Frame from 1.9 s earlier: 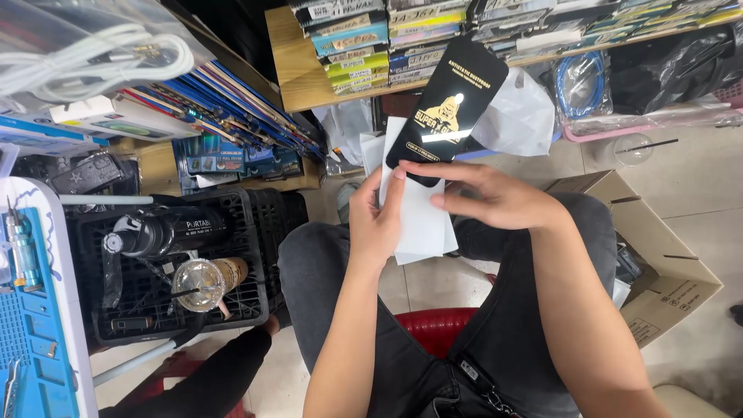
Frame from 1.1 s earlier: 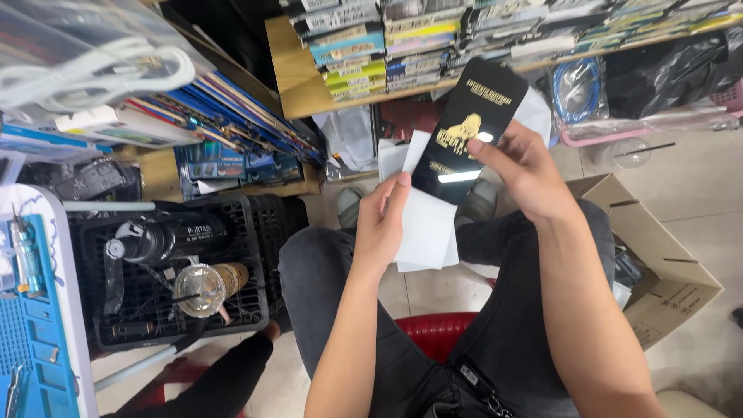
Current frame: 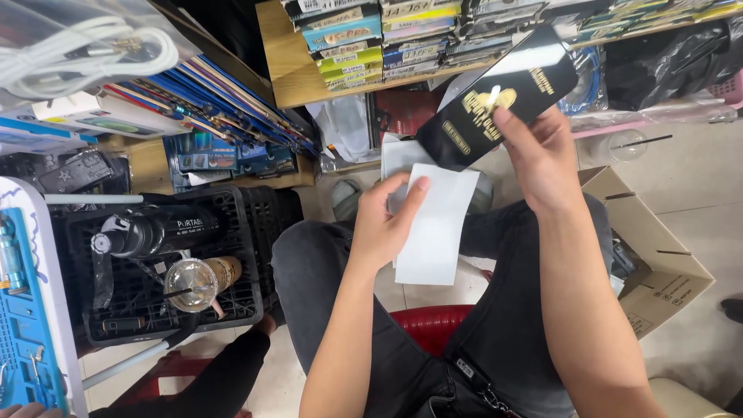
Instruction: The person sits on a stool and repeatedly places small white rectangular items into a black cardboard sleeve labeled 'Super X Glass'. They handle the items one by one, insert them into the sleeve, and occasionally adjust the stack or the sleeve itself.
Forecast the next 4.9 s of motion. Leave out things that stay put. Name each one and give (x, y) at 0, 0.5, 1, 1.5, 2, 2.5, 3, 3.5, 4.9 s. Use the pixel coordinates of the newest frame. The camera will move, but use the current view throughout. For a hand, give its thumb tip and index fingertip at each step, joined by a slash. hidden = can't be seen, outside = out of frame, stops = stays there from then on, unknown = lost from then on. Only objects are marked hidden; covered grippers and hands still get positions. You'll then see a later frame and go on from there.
black Super X Glass screen protector: (497, 100) (470, 129) (434, 151) hidden hidden hidden hidden hidden hidden
white paper sleeve: (435, 224) (431, 227) (429, 220) (682, 124) (627, 276) (609, 287) (609, 287) hidden hidden
white paper sleeve: (398, 158) (397, 154) (392, 150) (410, 196) (432, 202) (421, 198) (399, 191) (424, 186) (419, 203)
white paper sleeve: hidden hidden hidden (372, 142) (400, 147) (385, 146) (345, 149) (383, 155) (382, 153)
left hand: (427, 180)/(430, 189) (429, 177)/(434, 184) (416, 172)/(428, 180) (394, 170)/(413, 168) (424, 172)/(441, 172) (409, 181)/(425, 161) (393, 175)/(383, 149) (424, 175)/(421, 194) (411, 180)/(418, 171)
right hand: (494, 105)/(489, 96) (465, 137)/(462, 107) (447, 159)/(440, 142) (638, 108)/(633, 115) (641, 293)/(640, 292) (623, 263)/(636, 264) (409, 128)/(411, 93) (463, 108)/(445, 124) (476, 100)/(488, 67)

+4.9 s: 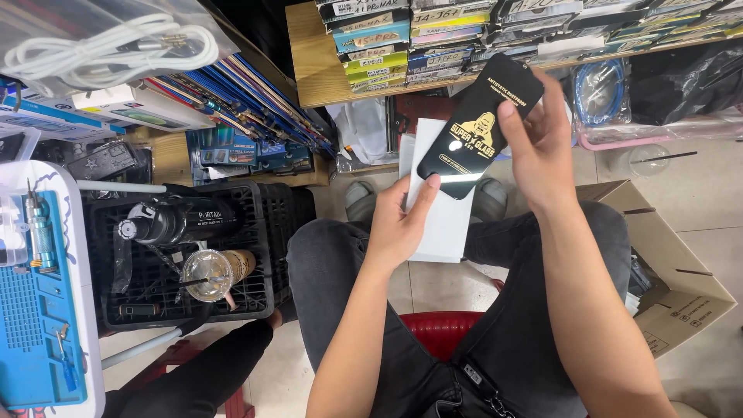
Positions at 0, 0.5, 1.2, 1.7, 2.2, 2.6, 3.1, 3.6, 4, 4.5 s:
black Super X Glass screen protector: (479, 127) (467, 119) (467, 122) (461, 120) (453, 113) (456, 119) stops
white paper sleeve: (441, 206) (431, 201) stops
white paper sleeve: (406, 154) (393, 152) (395, 151) (390, 151) stops
left hand: (435, 182)/(441, 174) (423, 176)/(433, 187) (432, 170)/(435, 195) (427, 167)/(432, 188) (421, 165)/(428, 188) (418, 171)/(426, 184) (422, 172)/(434, 172) (419, 171)/(427, 191) (425, 167)/(430, 195) (418, 174)/(426, 171)
right hand: (505, 106)/(519, 73) (458, 164)/(429, 142) (493, 124)/(501, 66) (489, 121)/(509, 58) (482, 138)/(462, 104) (441, 201)/(411, 158) (445, 187)/(419, 139) (444, 184)/(419, 132) (468, 150)/(458, 95) (495, 122)/(498, 67)

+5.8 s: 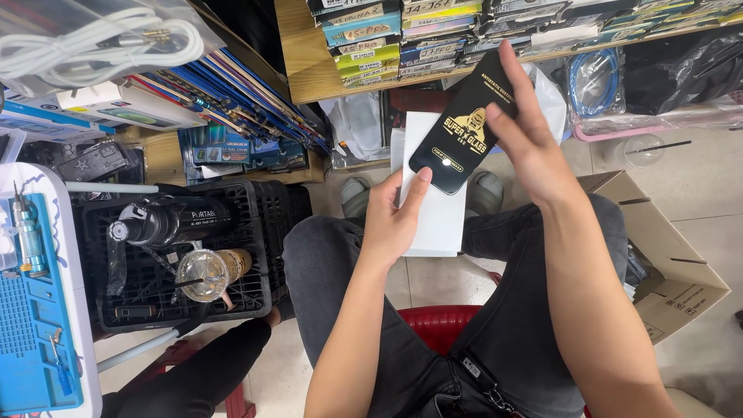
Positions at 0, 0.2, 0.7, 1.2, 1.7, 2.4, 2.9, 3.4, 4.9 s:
black Super X Glass screen protector: (470, 122) (456, 113) (452, 111) (439, 101) (451, 112) (464, 119) (462, 120) (477, 107) (476, 124)
white paper sleeve: (434, 200) (426, 195) (424, 192) (417, 189) (425, 194) (431, 197) (429, 197) (439, 194) (441, 212)
white paper sleeve: (397, 147) (385, 147) (380, 146) (368, 145) (381, 146) (391, 147) (389, 147) (395, 146) (409, 155)
left hand: (434, 168)/(437, 190) (417, 168)/(424, 189) (412, 165)/(425, 169) (408, 156)/(417, 177) (413, 166)/(424, 164) (422, 170)/(432, 169) (427, 163)/(433, 183) (435, 162)/(439, 162) (446, 174)/(448, 185)
right hand: (493, 111)/(503, 50) (436, 181)/(408, 137) (463, 139)/(458, 82) (462, 167)/(435, 132) (488, 113)/(486, 61) (486, 111)/(502, 48) (476, 128)/(464, 82) (486, 106)/(479, 86) (482, 118)/(498, 67)

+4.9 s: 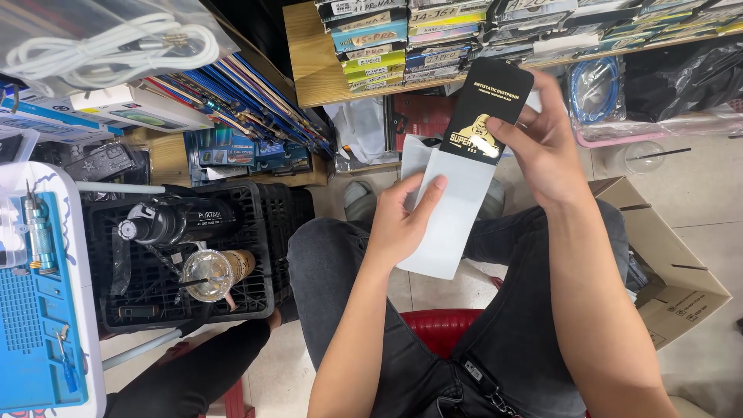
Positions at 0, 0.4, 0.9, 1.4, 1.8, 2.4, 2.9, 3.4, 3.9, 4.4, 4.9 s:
black Super X Glass screen protector: (481, 128) (444, 138) hidden hidden hidden hidden hidden hidden hidden hidden hidden
white paper sleeve: (446, 214) (440, 207) (573, 138) (637, 283) (613, 303) hidden hidden hidden hidden hidden hidden
black Super X Glass screen protector: hidden hidden hidden hidden hidden (422, 141) (442, 130) (452, 133) (473, 125) (502, 111) (466, 124)
white paper sleeve: (414, 157) (403, 152) (425, 192) (438, 197) (432, 195) (420, 196) (439, 190) (442, 192) (450, 197) (443, 196) (443, 207)
left hand: (452, 176)/(453, 188) (439, 169)/(448, 175) (416, 169)/(431, 165) (437, 174)/(450, 171) (425, 176)/(439, 166) (424, 180)/(439, 160) (438, 179)/(463, 169) (444, 186)/(469, 177) (445, 186)/(470, 178) (434, 176)/(460, 175) (438, 183)/(444, 184)
right hand: (487, 122)/(503, 72) (467, 148)/(458, 130) (636, 135)/(645, 123) (662, 303)/(673, 318) (637, 309)/(633, 314) (451, 128)/(444, 119) (465, 132)/(470, 138) (458, 133)/(460, 150) (490, 95)/(485, 111) (535, 79)/(522, 74) (489, 106)/(491, 56)

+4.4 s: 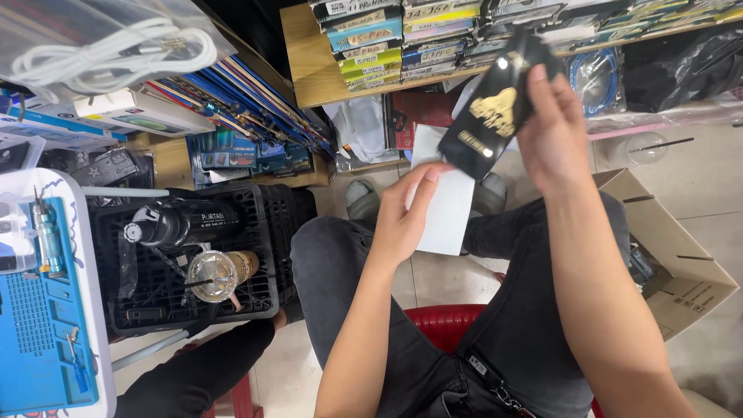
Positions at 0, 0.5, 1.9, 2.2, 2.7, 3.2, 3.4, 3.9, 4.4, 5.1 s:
black Super X Glass screen protector: (499, 104) (463, 119) (452, 112) (426, 104) (422, 102) (438, 115) (447, 112) (448, 117) (461, 121) (454, 113)
white paper sleeve: (442, 192) (443, 202) (433, 199) (424, 190) (424, 192) (430, 198) stops
left hand: (433, 171)/(459, 170) (437, 179)/(444, 179) (428, 174)/(435, 174) (409, 168)/(421, 168) (404, 165)/(416, 166) (417, 173)/(428, 176) (421, 172)/(433, 180) (421, 174)/(432, 180) (431, 176)/(442, 180) (427, 172)/(435, 180)
right hand: (531, 71)/(518, 67) (486, 100)/(487, 50) (513, 83)/(497, 36) (459, 142)/(427, 121) (466, 136)/(426, 130) (435, 174)/(404, 146) (448, 153)/(412, 141) (440, 162)/(414, 127) (497, 96)/(475, 61) (476, 122)/(447, 94)

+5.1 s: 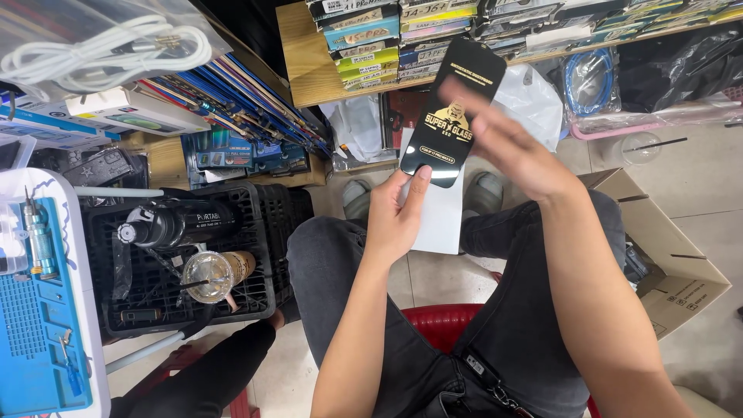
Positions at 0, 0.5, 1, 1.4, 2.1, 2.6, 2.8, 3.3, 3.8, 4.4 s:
black Super X Glass screen protector: (453, 114) (424, 101) (446, 111) (417, 102) (443, 112) (458, 121) (453, 118) (456, 120) (468, 107) (497, 90)
white paper sleeve: (434, 200) (425, 191) (431, 200) (421, 191) (430, 198) (438, 204) (435, 202) (438, 204) (444, 194) (437, 202)
left hand: (426, 173)/(434, 181) (403, 164)/(418, 151) (419, 169)/(431, 173) (397, 168)/(413, 173) (419, 172)/(432, 178) (430, 175)/(437, 182) (427, 174)/(430, 195) (429, 176)/(436, 186) (440, 176)/(439, 148) (419, 167)/(407, 200)
right hand: (475, 123)/(446, 95) (446, 194)/(410, 152) (483, 113)/(491, 46) (439, 205)/(406, 157) (442, 167)/(418, 121) (489, 100)/(493, 43) (454, 150)/(437, 96) (479, 112)/(476, 59) (478, 114)/(469, 101) (502, 99)/(499, 67)

